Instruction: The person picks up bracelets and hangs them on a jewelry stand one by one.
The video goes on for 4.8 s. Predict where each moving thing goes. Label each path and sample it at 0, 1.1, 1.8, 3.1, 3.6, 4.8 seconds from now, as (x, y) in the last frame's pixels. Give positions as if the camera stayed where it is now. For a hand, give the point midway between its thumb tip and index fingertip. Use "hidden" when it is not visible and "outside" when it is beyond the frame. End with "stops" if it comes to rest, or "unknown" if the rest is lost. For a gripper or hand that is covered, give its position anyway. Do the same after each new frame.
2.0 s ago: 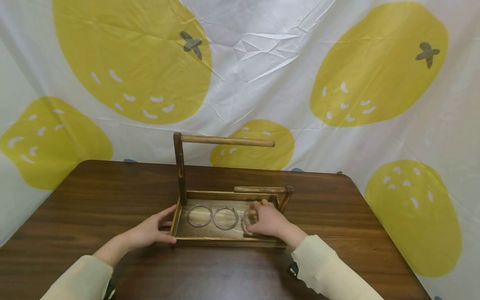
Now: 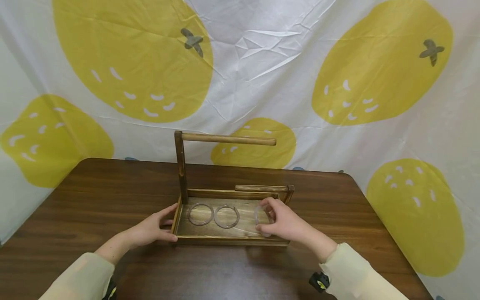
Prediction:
translucent pale bangle: (264, 219) (268, 215) (273, 206) (282, 181) (284, 173) (281, 154)
right hand: (259, 213) (265, 207) (269, 199) (280, 173) (282, 163) (279, 146)

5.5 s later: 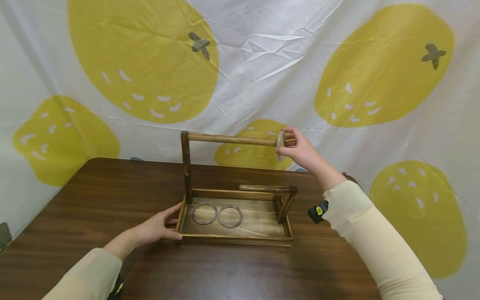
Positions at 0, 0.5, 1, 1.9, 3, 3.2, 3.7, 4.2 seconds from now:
translucent pale bangle: (281, 146) (277, 141) (271, 139) (254, 135) (237, 136) (234, 136) (227, 136) (221, 137)
right hand: (279, 140) (275, 137) (270, 135) (254, 132) (237, 133) (235, 132) (228, 133) (224, 134)

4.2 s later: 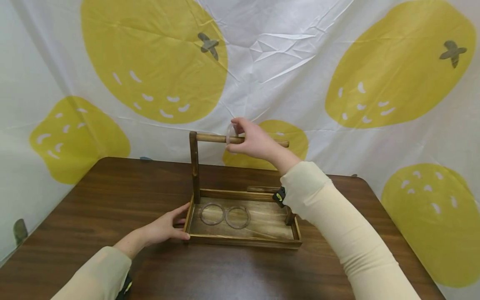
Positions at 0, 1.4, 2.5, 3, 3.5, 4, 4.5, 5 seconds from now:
translucent pale bangle: (229, 137) (221, 145) stops
right hand: (232, 135) (226, 144) (222, 142) (228, 144) (233, 157) (233, 174) (229, 190) (226, 201)

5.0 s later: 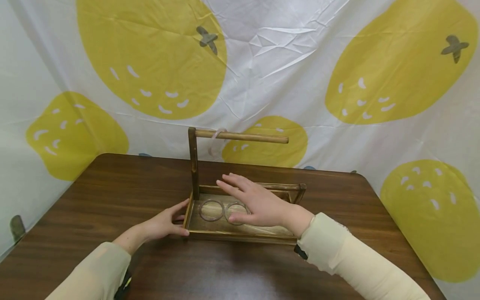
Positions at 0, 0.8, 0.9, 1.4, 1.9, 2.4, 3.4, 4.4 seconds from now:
right hand: (225, 197) (225, 211) (226, 211) (229, 210) (232, 207) (233, 208) stops

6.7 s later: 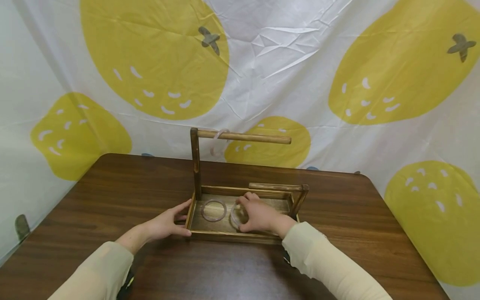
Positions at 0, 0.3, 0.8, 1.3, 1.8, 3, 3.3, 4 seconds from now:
translucent pale bangle: (239, 216) (237, 216) (231, 217) (227, 213) (225, 211) (226, 201) (227, 198) (236, 188)
right hand: (239, 210) (238, 209) (232, 209) (228, 207) (226, 206) (226, 197) (228, 195) (237, 183)

